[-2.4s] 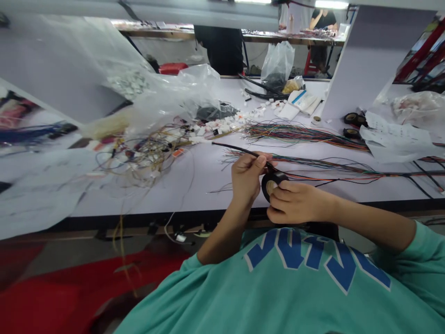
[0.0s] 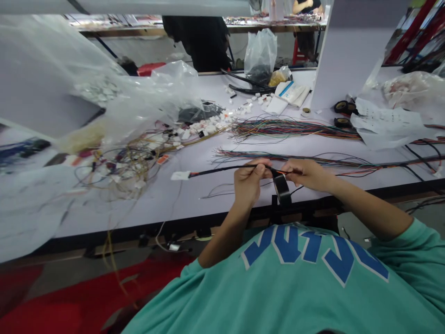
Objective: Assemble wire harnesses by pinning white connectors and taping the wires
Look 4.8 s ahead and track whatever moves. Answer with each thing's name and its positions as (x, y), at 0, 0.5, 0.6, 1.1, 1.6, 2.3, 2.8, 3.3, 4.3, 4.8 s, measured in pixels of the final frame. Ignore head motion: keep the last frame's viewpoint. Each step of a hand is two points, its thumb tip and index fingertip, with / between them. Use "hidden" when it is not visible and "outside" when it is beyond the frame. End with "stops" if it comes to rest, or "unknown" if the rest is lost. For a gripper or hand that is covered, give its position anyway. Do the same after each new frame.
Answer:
black tape roll: (282, 188) (285, 189) (284, 193) (298, 170) (291, 187) (293, 189) (311, 174) (299, 190) (306, 185) (304, 179)
black taped wire harness with white connector: (241, 167) (244, 172) (243, 172) (245, 192) (244, 170) (243, 172) (244, 184) (250, 168) (243, 155) (267, 149)
left hand: (266, 166)/(268, 161) (278, 172)/(278, 177) (279, 171)/(278, 178) (282, 177)/(284, 176) (278, 168)/(283, 166) (286, 171)/(287, 173) (287, 171)/(289, 173) (290, 164)/(291, 166) (293, 155)/(295, 162) (308, 161)/(306, 165)
right hand: (285, 177)/(282, 180) (286, 179)/(277, 175) (284, 189)/(273, 187) (292, 182)/(290, 172) (301, 174)/(288, 169) (297, 178)/(286, 174) (302, 192)/(297, 178) (308, 177)/(297, 173) (307, 166)/(300, 168) (311, 171)/(308, 170)

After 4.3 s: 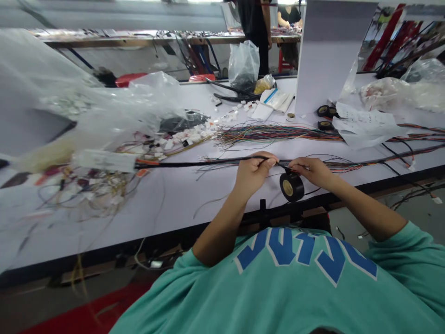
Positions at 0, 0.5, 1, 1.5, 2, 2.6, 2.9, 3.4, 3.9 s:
black tape roll: (292, 186) (289, 181) (286, 180) (295, 163) (293, 181) (295, 190) (295, 187) (307, 164) (290, 178)
black taped wire harness with white connector: (226, 161) (250, 154) (243, 138) (234, 165) (243, 134) (251, 141) (249, 141) (236, 170) (239, 159)
left hand: (275, 158)/(278, 165) (289, 163)/(290, 167) (289, 162)/(287, 169) (292, 166)/(291, 172) (291, 153)/(291, 159) (294, 169)/(296, 172) (295, 167)/(296, 173) (296, 174)/(297, 182) (300, 168)/(301, 170)
right hand: (291, 168)/(285, 170) (294, 173)/(292, 171) (289, 191)/(281, 193) (298, 168)/(292, 164) (300, 172)/(297, 173) (302, 177)/(295, 173) (300, 203)/(293, 206) (306, 174)/(299, 168) (298, 170)/(300, 175)

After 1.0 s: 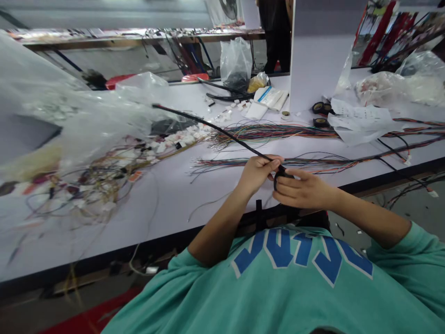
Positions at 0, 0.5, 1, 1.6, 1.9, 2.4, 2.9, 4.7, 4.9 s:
black tape roll: (281, 180) (290, 162) (289, 181) (292, 189) (292, 187) (303, 162) (287, 178) (288, 187) (293, 182)
black taped wire harness with white connector: (234, 138) (225, 167) (234, 134) (243, 141) (241, 141) (229, 172) (231, 161) (275, 155) (274, 150)
left hand: (283, 161)/(282, 168) (286, 166)/(286, 172) (284, 153)/(286, 158) (289, 168)/(291, 171) (289, 167)/(291, 172) (291, 173)/(292, 182) (294, 167)/(296, 169) (293, 167)/(289, 171) (291, 171)/(291, 175)
right hand: (283, 191)/(275, 193) (293, 167)/(287, 164) (295, 171)/(292, 172) (298, 176)/(290, 172) (295, 202)/(289, 205) (301, 173)/(294, 167) (293, 169)/(295, 174) (299, 188)/(287, 175) (297, 202)/(285, 204)

